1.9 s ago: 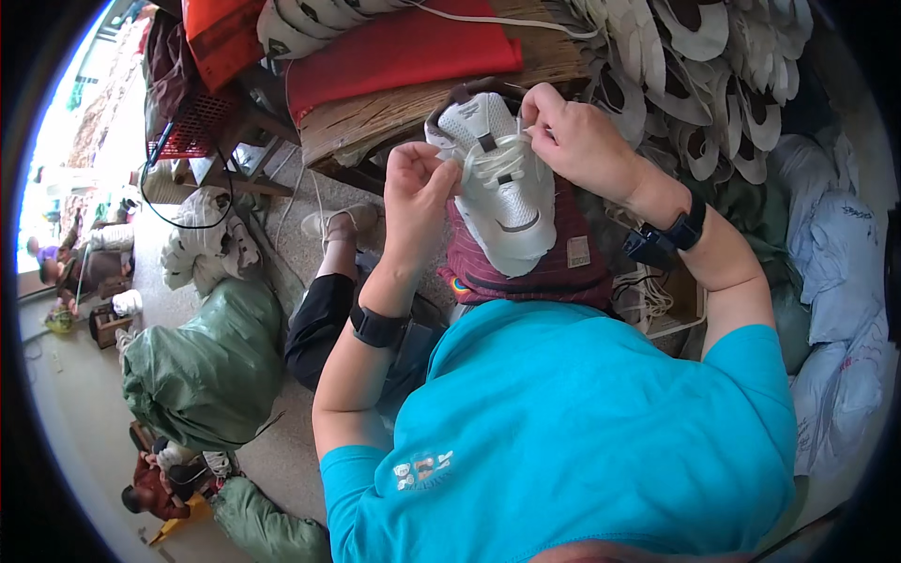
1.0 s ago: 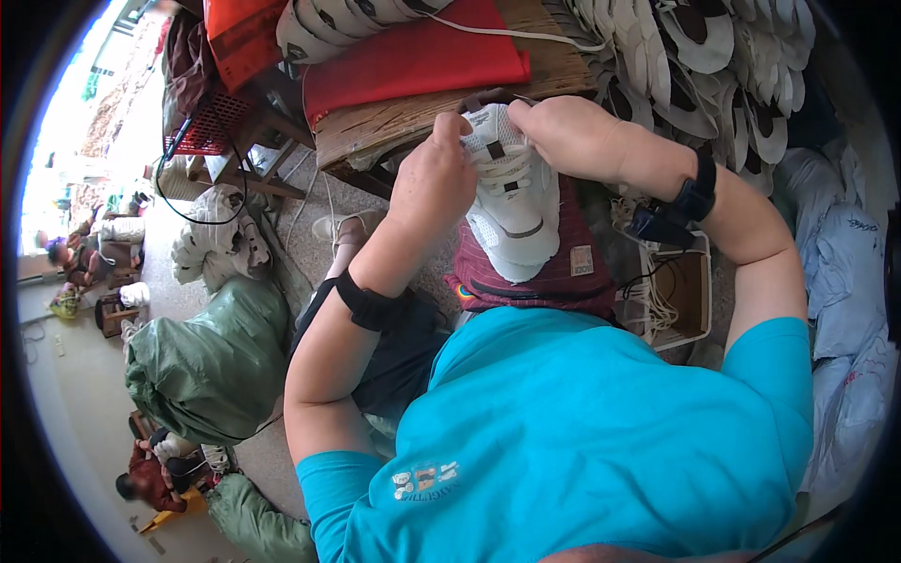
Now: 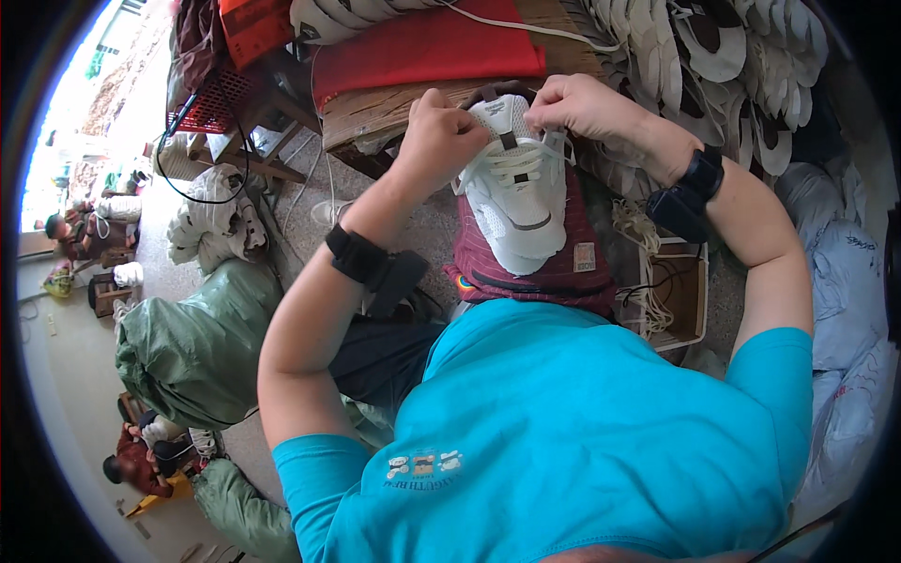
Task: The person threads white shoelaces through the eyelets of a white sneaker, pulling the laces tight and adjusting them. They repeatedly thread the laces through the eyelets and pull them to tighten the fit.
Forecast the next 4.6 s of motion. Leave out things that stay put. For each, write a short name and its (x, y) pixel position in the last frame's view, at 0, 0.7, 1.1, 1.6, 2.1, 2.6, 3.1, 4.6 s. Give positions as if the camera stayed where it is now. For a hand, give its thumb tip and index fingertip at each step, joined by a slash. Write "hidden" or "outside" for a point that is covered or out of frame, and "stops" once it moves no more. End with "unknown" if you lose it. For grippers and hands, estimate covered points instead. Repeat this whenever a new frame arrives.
white laced sneaker upper: (515, 183) (517, 201) (516, 184) (516, 177) (515, 182) (513, 181) (518, 179) (505, 185)
white shoelace: (514, 159) (530, 163) (533, 142) (523, 142) (520, 146) (518, 145) (524, 138) (466, 162)
left hand: (484, 134)/(474, 132) (521, 139)/(520, 122) (387, 90)/(406, 116) (414, 123)/(427, 123) (448, 133)/(462, 161) (452, 139)/(461, 166) (474, 139)/(471, 170) (281, 271)/(272, 266)
right hand: (529, 125)/(537, 130) (494, 105)/(490, 104) (563, 53)/(543, 37) (565, 120)/(566, 119) (556, 116)/(550, 99) (557, 122)/(544, 111) (555, 124)/(549, 115) (528, 93)/(529, 87)

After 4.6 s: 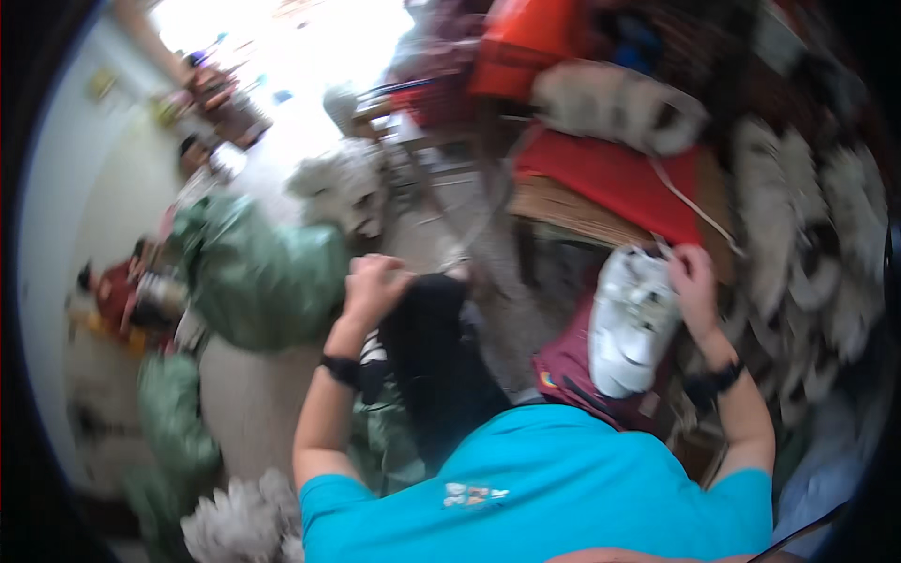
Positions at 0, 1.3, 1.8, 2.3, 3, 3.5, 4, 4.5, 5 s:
white laced sneaker upper: (631, 321) (643, 317) (648, 349) (708, 324) (765, 240) (749, 239) (746, 232) (701, 138) (686, 140)
white shoelace: (641, 296) (642, 340) (642, 340) hidden hidden hidden hidden hidden hidden
long white bundling cord: (694, 207) (694, 207) (694, 207) (694, 207) (647, 166) (654, 163) (653, 166) (655, 170) (707, 173)
left hand: (407, 275)/(400, 266) (535, 247)/(533, 236) (633, 289)/(643, 264) (665, 235)/(680, 235) (683, 209)/(686, 198) (690, 192)/(694, 202) (706, 209)/(690, 200) (506, 206)/(509, 204) (384, 282)/(389, 284)
right hand: (675, 260)/(677, 256) (690, 274)/(667, 267) (732, 293)/(700, 288) (769, 305)/(695, 292) (747, 212)/(728, 203) (689, 223)/(697, 222) (698, 230)/(708, 239) (649, 145)/(660, 159) (715, 164)/(714, 161)

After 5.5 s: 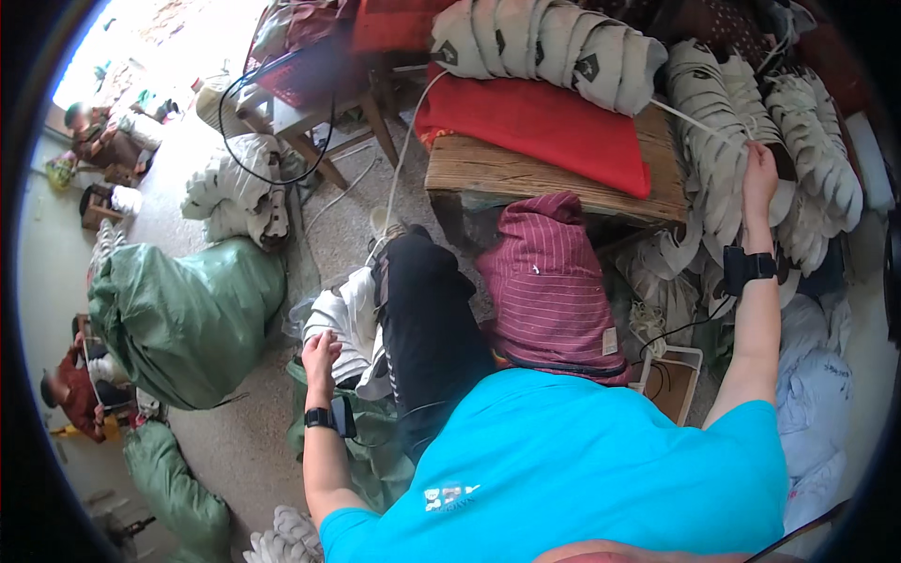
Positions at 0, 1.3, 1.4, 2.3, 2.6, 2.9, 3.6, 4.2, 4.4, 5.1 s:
white sneaker upper: hidden (308, 271) (278, 231) (693, 300) (655, 240) (646, 187) (693, 237) (653, 264) (612, 277) (601, 281)
white sneaker upper: hidden (326, 329) (307, 323) (599, 339) (572, 322) (558, 308) (489, 168) (568, 139) (568, 139) (539, 110)
long white bundling cord: (697, 122) (652, 133) stops
left hand: (327, 330)/(330, 332) (298, 341)/(304, 332) (271, 329)/(282, 310) (574, 278)/(571, 282) (534, 278)/(546, 281) (510, 277)/(524, 270) (438, 188)/(447, 188) (524, 194)/(530, 194) (535, 201)/(542, 204) (479, 106)/(475, 95)
right hand: (753, 143)/(750, 139) (598, 167)/(595, 159) (534, 209)/(525, 202) (656, 248)/(618, 234) (651, 244)/(617, 234) (652, 224)/(618, 214) (732, 234)/(707, 203) (702, 237)/(678, 222) (650, 249)/(643, 226) (624, 274)/(641, 229)

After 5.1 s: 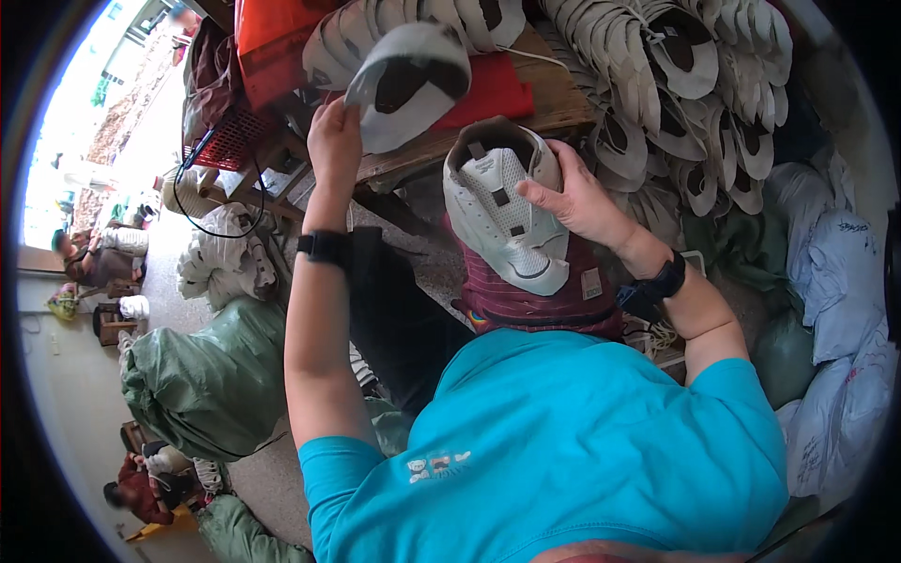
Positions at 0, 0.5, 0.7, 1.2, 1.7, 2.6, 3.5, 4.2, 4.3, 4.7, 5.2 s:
white shoelace: hidden hidden hidden hidden hidden (633, 264) (560, 181) (585, 195) (553, 216) (511, 207) (515, 230)
left hand: (355, 106)/(351, 99) (495, 169)/(464, 139) (488, 153)/(462, 129) (473, 152)/(467, 142) (497, 188)/(461, 157) (514, 236)/(507, 174) (550, 206)/(544, 159) (476, 242)/(479, 234) (516, 226)/(518, 218) (502, 210)/(502, 218) (515, 236)/(515, 239)
right hand: (524, 188)/(543, 143) (516, 184)/(542, 122) (497, 162)/(507, 115) (513, 147)/(515, 141) (589, 160)/(580, 161) (637, 270)/(639, 264) (573, 184)/(557, 184) (642, 158)/(639, 149) (600, 163)/(582, 150) (512, 210)/(510, 215) (518, 234)/(515, 242)

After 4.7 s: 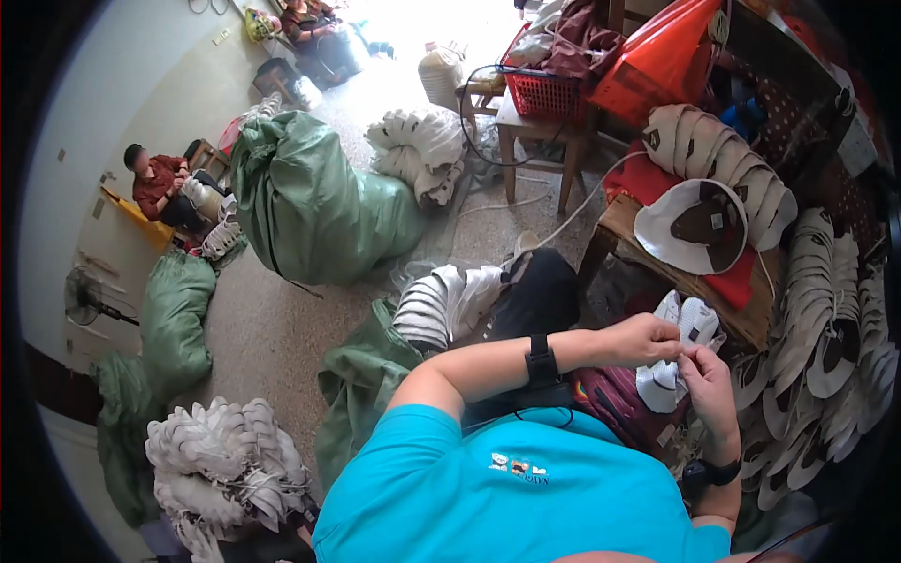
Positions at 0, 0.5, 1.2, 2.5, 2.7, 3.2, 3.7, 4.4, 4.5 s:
white sneaker upper: (679, 345) (679, 345) (680, 343) (674, 367) (674, 369) (675, 372) (681, 366) (678, 359) (675, 355)
white shoelace: (683, 352) (673, 367) (737, 297) (718, 294) (714, 294) hidden hidden hidden (722, 329)
left hand: (680, 349)/(669, 352) (669, 371)/(663, 372) (689, 308)/(664, 270) (695, 358)/(684, 293) (692, 359)/(681, 294) (694, 360)/(683, 294) (695, 355)/(682, 290) (683, 360)/(671, 289) (662, 359)/(662, 290)
right hand: (682, 355)/(676, 355) (674, 372)/(665, 375) (738, 304)/(730, 298) (718, 304)/(713, 308) (716, 303)/(710, 308) (718, 302)/(713, 311) (725, 299)/(718, 305) (728, 330)/(730, 315) (722, 343)/(724, 329)

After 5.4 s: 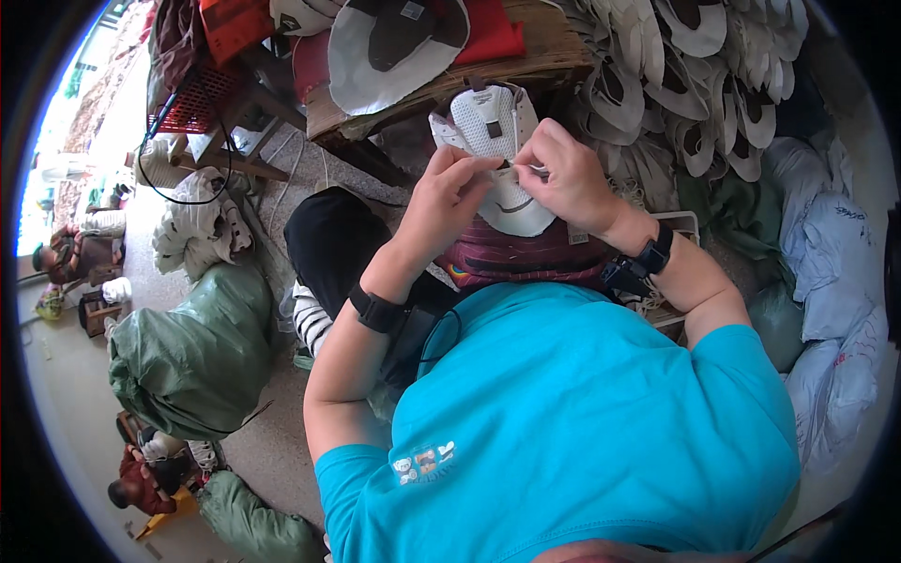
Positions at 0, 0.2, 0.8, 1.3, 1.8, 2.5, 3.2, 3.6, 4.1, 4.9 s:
white shoelace: (510, 165) (506, 168) (504, 165) (508, 164) (414, 206) (546, 161) (506, 165) (498, 168) (494, 175) (511, 151)
left hand: (484, 188)/(501, 163) (486, 189)/(498, 165) (490, 182)/(488, 163) (473, 173)/(470, 164) (193, 325)/(192, 318) (456, 166)/(474, 181) (479, 170)/(482, 200) (473, 176)/(469, 146) (475, 174)/(469, 163) (499, 112)/(498, 117)
right hand: (524, 165)/(526, 161) (516, 168)/(519, 162) (511, 163)/(515, 157) (517, 171)/(520, 152) (559, 178)/(562, 177) (695, 171)/(691, 165) (560, 136)/(552, 135) (533, 159)/(540, 162) (526, 164)/(521, 144) (535, 158)/(532, 135)

